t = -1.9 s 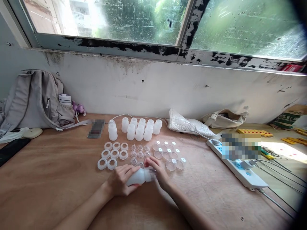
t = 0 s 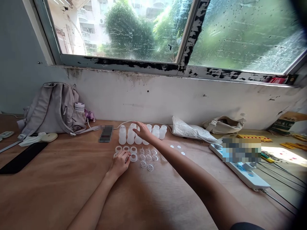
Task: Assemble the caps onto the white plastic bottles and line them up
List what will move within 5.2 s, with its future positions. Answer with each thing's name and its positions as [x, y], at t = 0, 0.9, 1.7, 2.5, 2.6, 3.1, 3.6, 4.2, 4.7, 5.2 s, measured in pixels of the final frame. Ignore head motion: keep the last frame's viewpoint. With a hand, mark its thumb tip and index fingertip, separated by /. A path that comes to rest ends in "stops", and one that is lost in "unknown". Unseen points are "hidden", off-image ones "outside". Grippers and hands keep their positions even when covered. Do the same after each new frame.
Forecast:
white screw collar ring: [133, 158] [134, 158] [148, 170] [148, 170] [148, 171] [149, 171] [148, 172] [148, 172] [148, 172] [149, 175]
clear silicone nipple: [150, 167] [156, 162] [150, 170] [148, 171] [148, 172] [148, 171] [147, 172] [148, 171] [148, 172] [149, 174]
left hand: [129, 157]/[132, 156] [135, 162]/[136, 158] [148, 175]/[150, 164] [147, 175]/[149, 165] [148, 175]/[149, 165] [149, 171]/[150, 165] [148, 175]/[150, 168] [148, 173]/[150, 167] [150, 170]/[150, 169] [150, 169]/[149, 173]
right hand: [134, 130]/[132, 124] [156, 164]/[155, 161] [157, 172]/[153, 165] [156, 167]/[154, 163] [154, 169]/[150, 164] [152, 170]/[150, 167] [152, 174]/[149, 167] [151, 172]/[151, 170] [151, 170]/[150, 170] [150, 169]/[153, 174]

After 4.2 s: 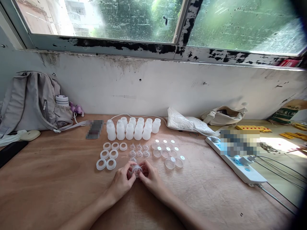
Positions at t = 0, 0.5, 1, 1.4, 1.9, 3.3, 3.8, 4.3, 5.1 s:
left hand: [135, 173]/[138, 166] [136, 170]/[137, 168] [137, 169]/[136, 173] [137, 170]/[135, 174] [137, 169]/[137, 172] stops
right hand: [139, 172]/[138, 169] [137, 170]/[137, 170] [137, 169]/[140, 174] [136, 170]/[140, 176] [139, 168]/[140, 174] stops

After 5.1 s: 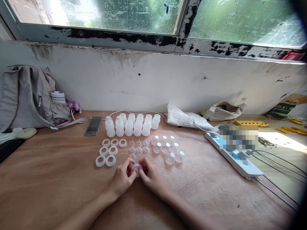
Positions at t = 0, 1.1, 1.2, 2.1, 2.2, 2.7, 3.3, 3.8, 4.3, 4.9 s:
white plastic bottle: [129, 128] [129, 128] [129, 128] [129, 128] [129, 128] [128, 132] [141, 160] stops
white screw collar ring: [136, 169] [133, 167] [134, 167] [120, 157] [118, 155] [113, 153] [118, 152] [122, 152] [127, 155] [128, 156]
clear silicone nipple: [136, 168] [135, 165] [136, 166] [120, 156] [119, 154] [113, 151] [119, 150] [121, 151] [122, 154] [124, 154]
left hand: [135, 170]/[136, 167] [130, 166]/[135, 163] [130, 165]/[136, 162] [123, 158]/[125, 152] [121, 156]/[122, 150] [117, 152]/[117, 146] [120, 153]/[121, 148] [122, 155]/[122, 149] [123, 154]/[125, 151] [126, 154]/[127, 151]
right hand: [139, 169]/[139, 168] [139, 163]/[139, 163] [139, 164]/[139, 164] [135, 138]/[134, 129] [132, 133]/[131, 124] [132, 128]/[132, 129] [146, 159]/[147, 161] [142, 168]/[142, 155] [146, 164]/[148, 154] [145, 166]/[147, 155]

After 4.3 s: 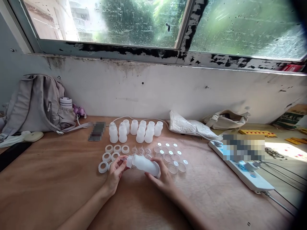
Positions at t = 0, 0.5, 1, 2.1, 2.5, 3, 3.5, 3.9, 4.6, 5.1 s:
white plastic bottle: [146, 165] [146, 167] [146, 168] [147, 169] [148, 172] stops
white screw collar ring: [130, 162] [131, 163] [132, 163] [133, 164] [135, 167] stops
left hand: [126, 160]/[128, 157] [129, 161]/[130, 158] [129, 162]/[130, 158] [130, 164]/[131, 158] [131, 168]/[134, 159] [131, 166]/[131, 157] [128, 164]/[128, 154] [127, 162]/[128, 155] [129, 162]/[129, 159] [130, 164]/[130, 159]
right hand: [149, 172]/[151, 161] [148, 174]/[150, 162] [148, 175]/[150, 163] [149, 176]/[151, 165] [151, 166]/[150, 171] [150, 166]/[150, 171] [149, 169]/[149, 171] [147, 170]/[148, 170] stops

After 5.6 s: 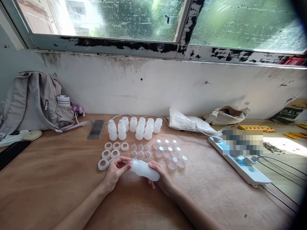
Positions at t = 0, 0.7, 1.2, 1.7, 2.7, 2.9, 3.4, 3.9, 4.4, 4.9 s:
white plastic bottle: [146, 170] [145, 171] [136, 180] [135, 177] [126, 168] [127, 168] [128, 169] [129, 165] [135, 176] [134, 178]
white screw collar ring: [133, 165] [133, 163] [126, 171] [128, 161] [134, 155] [136, 158] [139, 161] [142, 161] [148, 176] [148, 179]
clear silicone nipple: [129, 164] [128, 160] [122, 166] [125, 155] [137, 150] [140, 155] [143, 159] [147, 160] [154, 177] [154, 180]
clear plastic dome cap: [159, 153] [159, 153] [159, 153] [159, 153] [152, 146] [149, 145] [144, 159] [148, 160] [156, 177] [155, 180]
left hand: [131, 164]/[131, 161] [132, 165]/[133, 158] [132, 167]/[129, 166] [131, 165]/[134, 161] [126, 158]/[131, 155] [127, 159]/[132, 157] [130, 162]/[131, 160] [128, 163]/[127, 160] [134, 173]/[133, 170] [133, 174]/[133, 172]
right hand: [149, 164]/[149, 169] [145, 171]/[147, 168] [133, 192]/[133, 184] [135, 180]/[132, 176] [156, 147]/[156, 143] [155, 144]/[153, 140] [148, 157]/[147, 155] [152, 158]/[150, 156] [152, 154]/[146, 168] [151, 156]/[146, 171]

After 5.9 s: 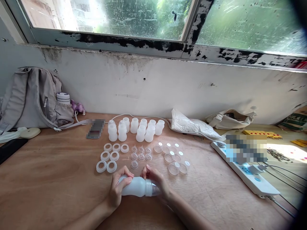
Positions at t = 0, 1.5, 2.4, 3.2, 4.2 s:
white plastic bottle: [134, 186] [131, 133] stops
white screw collar ring: [112, 167] [112, 167] [113, 165] [116, 164] [136, 166]
left hand: [131, 177]/[131, 181] [115, 157]/[116, 154] [116, 170]/[116, 161] [118, 166]/[121, 157] [139, 166]/[137, 158]
right hand: [148, 164]/[146, 179] [134, 128]/[135, 122] [132, 127]/[131, 121] [136, 170]/[134, 165] [144, 172]/[141, 165]

